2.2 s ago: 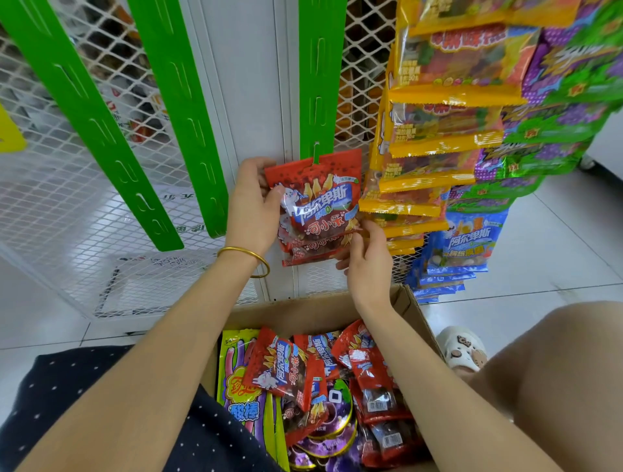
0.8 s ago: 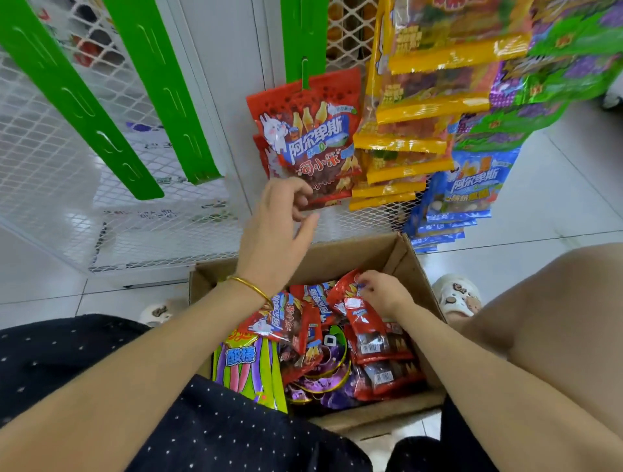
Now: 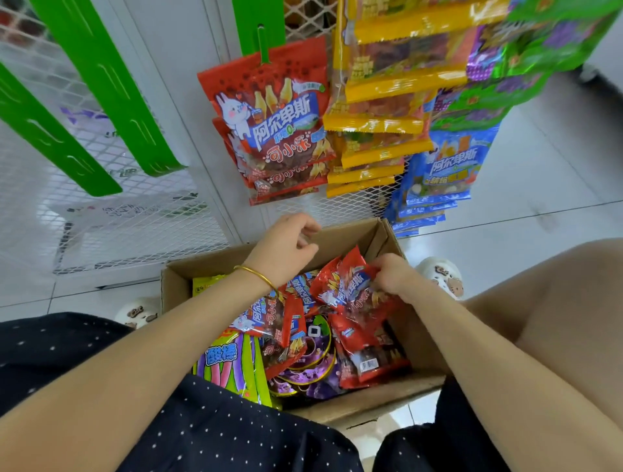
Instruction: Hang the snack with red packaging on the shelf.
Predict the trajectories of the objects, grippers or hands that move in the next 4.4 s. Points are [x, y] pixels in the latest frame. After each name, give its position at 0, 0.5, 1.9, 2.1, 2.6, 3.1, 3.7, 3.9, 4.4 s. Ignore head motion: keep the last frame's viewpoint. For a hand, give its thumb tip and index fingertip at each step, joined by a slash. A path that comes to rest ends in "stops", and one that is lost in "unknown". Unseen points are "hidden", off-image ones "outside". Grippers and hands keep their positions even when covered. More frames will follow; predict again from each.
red candy packet: [358, 290] [336, 241] [267, 51] [268, 47] [265, 88] [270, 81] stops
red candy packet: [327, 280] [327, 280] [327, 280] [327, 280] [327, 280] [331, 283] [339, 280] [322, 276] [308, 256]
left hand: [315, 242]/[321, 225] [325, 216]/[314, 214] outside outside outside [258, 176]/[270, 154] [263, 216]/[274, 206] [306, 247]/[294, 244] [296, 232]/[295, 244]
right hand: [375, 285]/[370, 279] [340, 268]/[339, 227] outside outside [294, 32]/outside [337, 285]/[344, 271] [345, 284]/[348, 287] [322, 276]/[329, 280] [327, 225]/[344, 196]

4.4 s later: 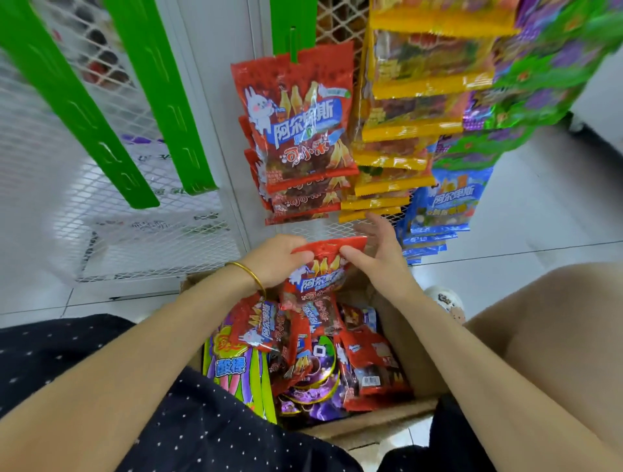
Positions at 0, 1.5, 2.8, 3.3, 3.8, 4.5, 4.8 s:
red candy packet: [321, 272] [291, 76] [293, 135] stops
red candy packet: [258, 324] [258, 324] [264, 301] [306, 239] outside outside outside
left hand: [312, 250]/[309, 262] outside [251, 237]/[255, 233] [298, 220]/[292, 224] outside outside outside
right hand: [340, 246]/[355, 221] [320, 8]/outside [278, 290]/[285, 293] [316, 211]/[319, 206] outside outside outside

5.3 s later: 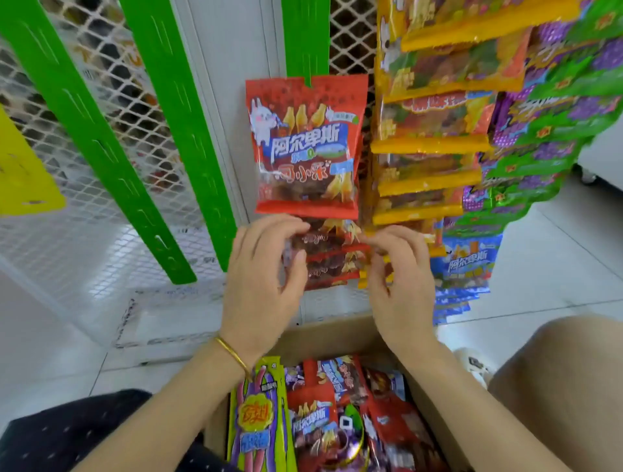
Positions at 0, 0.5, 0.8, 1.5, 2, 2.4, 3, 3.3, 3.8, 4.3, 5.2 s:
red candy packet: [311, 418] [313, 437] [314, 406] [341, 312] [331, 131] [304, 89] [303, 121] [315, 164] stops
left hand: [301, 249]/[306, 224] [285, 326]/[293, 317] [292, 324]/[300, 314] [306, 258]/[310, 257] outside outside outside [317, 236]/[324, 219] [321, 340]/[325, 330] [306, 342]/[313, 338] [312, 355]/[309, 355]
right hand: [377, 252]/[365, 235] [324, 412]/[337, 412] [326, 388]/[323, 393] [347, 275]/[351, 240] [366, 56]/[339, 47] [338, 13]/outside [340, 68]/[337, 26] [370, 245]/[362, 228] [367, 403]/[377, 397] [349, 397]/[364, 404] [360, 344]/[368, 312]

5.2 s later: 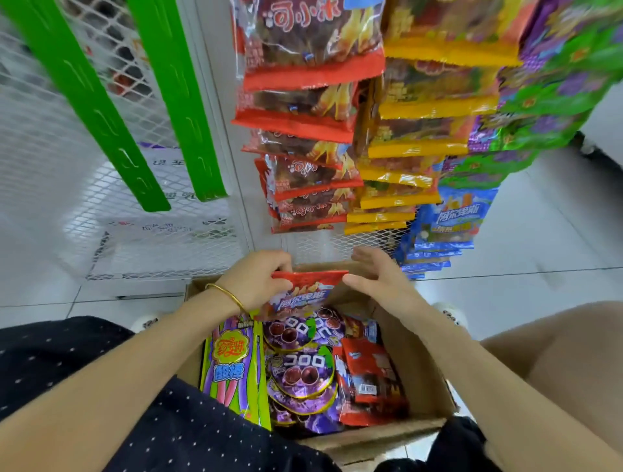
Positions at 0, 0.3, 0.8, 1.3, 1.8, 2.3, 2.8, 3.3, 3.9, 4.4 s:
red candy packet: [304, 294] [316, 255] [339, 30] outside [305, 2] outside stops
red candy packet: [368, 373] [368, 373] [368, 373] [368, 373] [368, 373] [368, 373] [364, 373] [371, 364] [364, 322] [362, 287]
red and light-blue snack pouch: hidden hidden hidden hidden hidden hidden hidden hidden [338, 314] [320, 295]
left hand: [291, 282]/[287, 280] [299, 225]/[290, 225] outside outside outside [321, 236]/[325, 222] [307, 273]/[310, 264] [319, 277]/[324, 269] [328, 277]/[319, 236] [319, 265]/[319, 258]
right hand: [341, 275]/[352, 247] [334, 212]/[336, 214] outside outside outside [354, 228]/[347, 210] [353, 354]/[350, 326] [364, 329]/[357, 326] [361, 295]/[356, 299] [349, 266]/[356, 273]

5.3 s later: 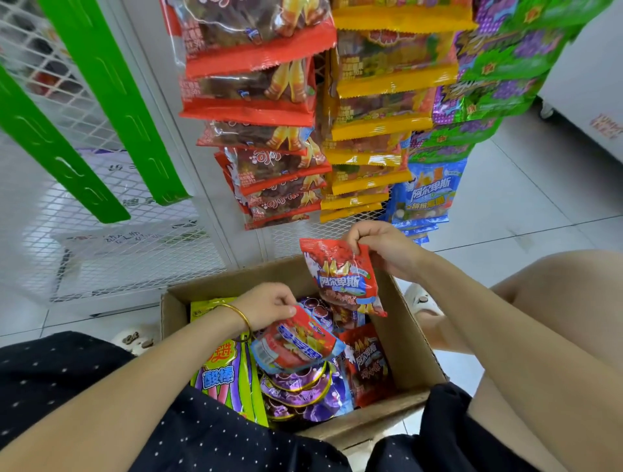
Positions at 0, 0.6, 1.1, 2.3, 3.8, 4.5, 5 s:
red candy packet: [343, 277] [307, 264] hidden hidden hidden hidden hidden
red candy packet: [368, 363] [368, 363] hidden hidden [335, 288] [324, 108] hidden
red and light-blue snack pouch: [295, 341] [288, 317] [288, 317] [288, 317] [288, 317] [288, 317] hidden
left hand: [298, 308]/[297, 309] [279, 230]/[277, 232] unknown
right hand: [359, 249]/[355, 255] [318, 231]/[321, 224] outside unknown

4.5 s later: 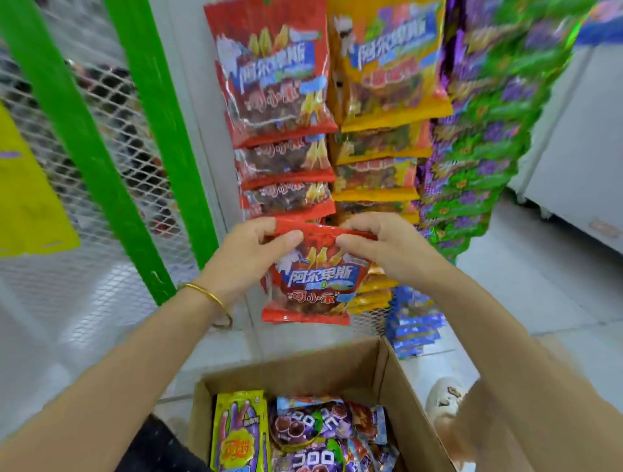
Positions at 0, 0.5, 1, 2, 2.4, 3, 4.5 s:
red candy packet: [313, 273] [290, 52] outside outside [272, 6] [280, 34] [271, 33]
left hand: [299, 233]/[306, 237] outside outside outside outside outside [254, 210]/[256, 193]
right hand: [335, 239]/[336, 251] outside outside outside outside outside [327, 218]/[323, 190]

